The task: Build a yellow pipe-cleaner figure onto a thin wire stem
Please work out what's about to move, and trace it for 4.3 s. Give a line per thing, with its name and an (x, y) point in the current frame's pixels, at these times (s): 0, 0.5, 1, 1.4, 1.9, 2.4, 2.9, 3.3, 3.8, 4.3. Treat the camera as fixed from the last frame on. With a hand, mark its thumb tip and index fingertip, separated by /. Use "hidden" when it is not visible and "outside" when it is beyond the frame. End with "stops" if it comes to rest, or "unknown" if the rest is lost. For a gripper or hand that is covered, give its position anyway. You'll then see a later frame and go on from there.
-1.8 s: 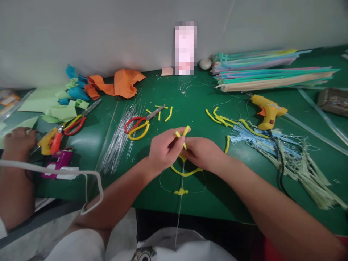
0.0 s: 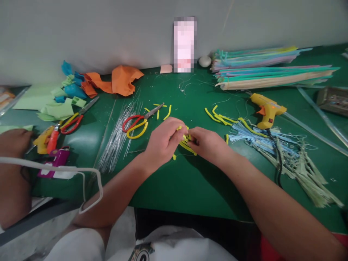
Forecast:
yellow pipe-cleaner figure on wire stem: (184, 142) (183, 143) (181, 144) (181, 148) (181, 150) (182, 151) (187, 134) (191, 134) (190, 133) (187, 142)
left hand: (184, 129)/(188, 135) (177, 127)/(185, 129) (176, 128)/(187, 129) (179, 131)/(189, 133) (178, 135)/(189, 137) (177, 137)/(190, 135) (175, 130)/(174, 126) (188, 139)/(187, 138) (185, 132)/(189, 121) (191, 136)/(190, 129)
right hand: (192, 142)/(186, 139) (190, 143)/(182, 137) (186, 146)/(186, 144) (184, 148)/(183, 143) (182, 144)/(183, 145) (181, 143)/(183, 148) (196, 126)/(193, 124) (198, 125)/(196, 122) (199, 125)/(196, 125) (189, 134)/(191, 133)

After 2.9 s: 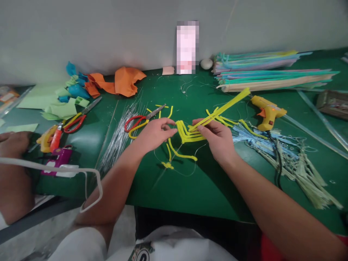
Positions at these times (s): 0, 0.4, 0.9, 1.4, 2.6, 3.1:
yellow pipe-cleaner figure on wire stem: (188, 135) (192, 135) (192, 134) (189, 143) (188, 134) (188, 133)
left hand: (177, 131)/(175, 126) (189, 140)/(188, 138) (186, 133)/(190, 122) (192, 136)/(192, 129) (187, 134)/(187, 131) (184, 131)/(184, 125)
right hand: (198, 127)/(194, 124) (199, 126)/(197, 122) (200, 126)/(197, 126) (191, 134)/(192, 134) (184, 140)/(187, 144) (183, 141)/(187, 147)

